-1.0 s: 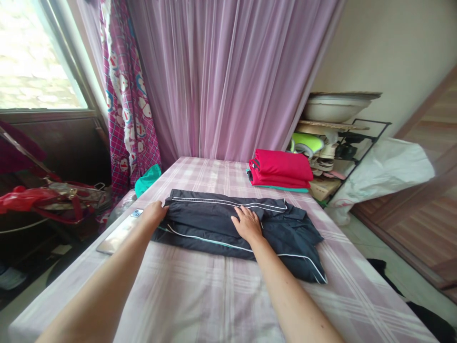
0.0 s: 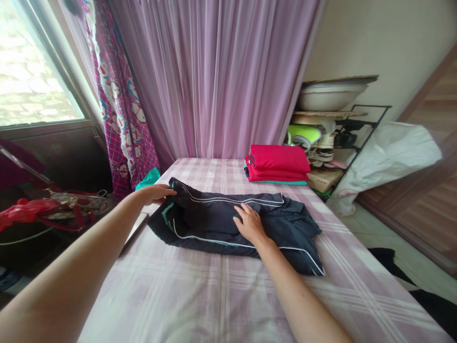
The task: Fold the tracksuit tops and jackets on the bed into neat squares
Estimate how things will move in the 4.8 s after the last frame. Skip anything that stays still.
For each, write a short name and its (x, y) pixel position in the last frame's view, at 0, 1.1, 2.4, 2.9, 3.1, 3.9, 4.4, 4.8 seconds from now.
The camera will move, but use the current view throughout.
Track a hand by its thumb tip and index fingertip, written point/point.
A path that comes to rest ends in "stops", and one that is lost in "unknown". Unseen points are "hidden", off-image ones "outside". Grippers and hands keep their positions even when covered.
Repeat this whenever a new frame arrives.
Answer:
dark grey tracksuit jacket with white piping: (234, 227) (252, 230) (254, 230) (215, 208) (212, 213) (214, 211) (212, 212) (213, 205)
right hand: (236, 217)/(235, 207) (241, 207)/(239, 195) unknown

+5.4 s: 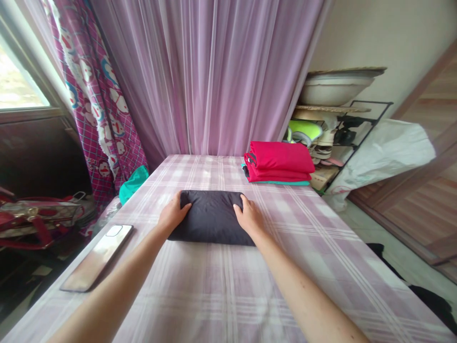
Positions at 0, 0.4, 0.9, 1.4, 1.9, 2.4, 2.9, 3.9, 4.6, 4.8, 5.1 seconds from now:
gold smartphone: (99, 256) (99, 256) (99, 256) (99, 256) (99, 256) (99, 256) (103, 251) (126, 229) (117, 237) (116, 239) (109, 246)
left hand: (189, 204)/(180, 192) (189, 204)/(187, 196) (210, 201)/(210, 193) (209, 203)/(209, 195) (200, 208)/(197, 198) (181, 224)/(182, 214) (124, 245)/(105, 244) (103, 216)/(140, 208) (134, 233)/(121, 230) (133, 234)/(119, 232) (144, 229)/(136, 222)
right hand: (236, 205)/(241, 196) (238, 206)/(239, 198) (213, 198)/(214, 189) (214, 206)/(219, 197) (224, 212)/(230, 201) (230, 216)/(235, 205) (238, 221)/(240, 212) stops

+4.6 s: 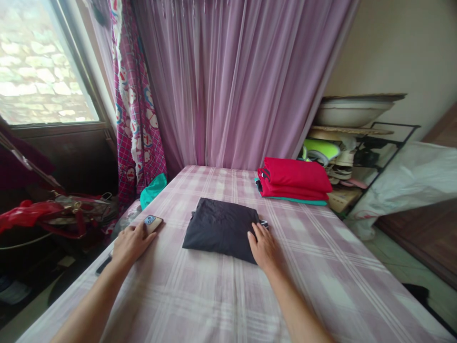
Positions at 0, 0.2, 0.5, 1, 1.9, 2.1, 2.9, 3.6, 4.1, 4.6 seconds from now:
dark grey tracksuit jacket with white piping: (222, 229) (222, 229) (222, 229) (230, 230) (231, 239) stops
left hand: (155, 232)/(144, 227) (154, 232)/(142, 229) (164, 229)/(157, 222) (201, 229)/(198, 216) (225, 217)/(222, 208) (225, 217)/(222, 208) (224, 219)/(221, 209) (220, 223)/(216, 211) (211, 225)/(207, 215) (201, 225)/(194, 214)
right hand: (251, 233)/(252, 224) (251, 233)/(252, 224) (251, 233)/(255, 223) (255, 230)/(261, 219) (234, 223)/(235, 213) unknown

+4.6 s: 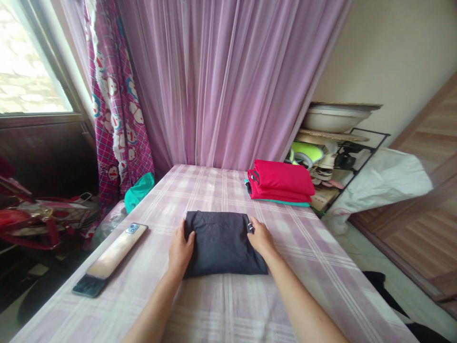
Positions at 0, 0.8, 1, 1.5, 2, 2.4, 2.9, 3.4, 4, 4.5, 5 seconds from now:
dark grey tracksuit jacket with white piping: (221, 243) (219, 242) (222, 242) (218, 242) (221, 244) (226, 242) (286, 221) (286, 220) (287, 221) (240, 190) (218, 195)
left hand: (190, 231)/(183, 220) (191, 229)/(189, 229) (204, 227)/(203, 225) (189, 228)/(186, 219) (190, 234)/(190, 234) (197, 225)/(199, 228) (230, 212)/(230, 204) (206, 237)/(210, 236) (197, 228)/(199, 228) (179, 218)/(181, 219) (169, 219)/(165, 214)
right hand: (251, 232)/(249, 218) (226, 222)/(223, 219) (226, 212)/(223, 216) (243, 216)/(244, 214) (246, 224)/(247, 225) (257, 222)/(257, 218) (314, 232)/(324, 229) (292, 233)/(290, 225) (258, 205)/(263, 204) (244, 150)/(244, 151) (247, 213)/(247, 217)

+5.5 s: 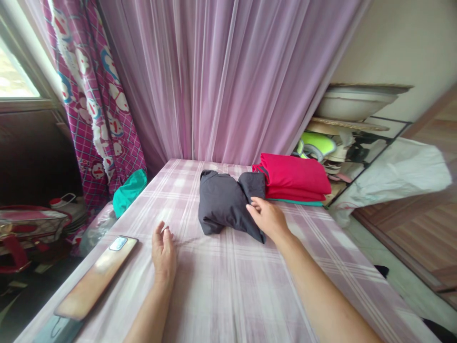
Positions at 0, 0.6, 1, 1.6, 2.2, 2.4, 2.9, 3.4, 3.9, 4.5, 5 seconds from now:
dark grey tracksuit jacket with white piping: (228, 202) (237, 232) (241, 233) (246, 240) (210, 148) (203, 174) (199, 172) stops
red tracksuit top with white collar: (294, 173) (294, 173) (294, 173) (294, 173) (294, 173) (294, 173) (294, 173) (294, 173) (297, 171) (279, 231) (272, 237)
left hand: (166, 229)/(164, 222) (173, 229)/(171, 221) (235, 202)/(232, 190) (263, 293)/(257, 292) (211, 149)/(207, 150) (218, 210)/(214, 214) unknown
right hand: (249, 206)/(250, 203) (271, 270)/(273, 280) (300, 242)/(294, 244) (299, 242)/(292, 244) (297, 243)/(290, 244) (298, 242)/(291, 244) (298, 242)/(291, 244) (298, 243)/(291, 245) (280, 185)/(283, 175) (262, 206)/(262, 212) (262, 211)/(262, 208)

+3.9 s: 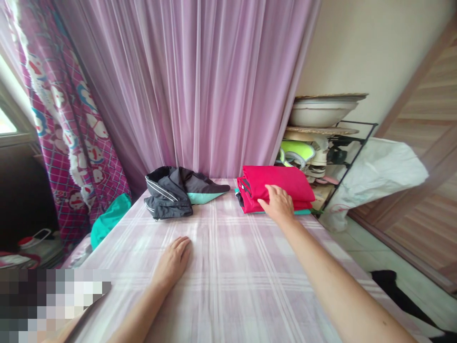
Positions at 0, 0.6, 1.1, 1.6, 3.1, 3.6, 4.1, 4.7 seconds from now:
red tracksuit top with white collar: (277, 183) (262, 252) (259, 258) (274, 312) (184, 198) stops
red tracksuit top with white collar: (257, 203) (257, 203) (257, 203) (257, 203) (257, 203) (272, 190) (273, 190) (260, 252)
right hand: (262, 199)/(264, 188) (242, 227)/(243, 233) (246, 230)/(247, 226) (256, 242)/(254, 241) (207, 223)/(205, 222) (262, 198)/(262, 198) (262, 198)/(262, 197) (250, 216)/(250, 211)

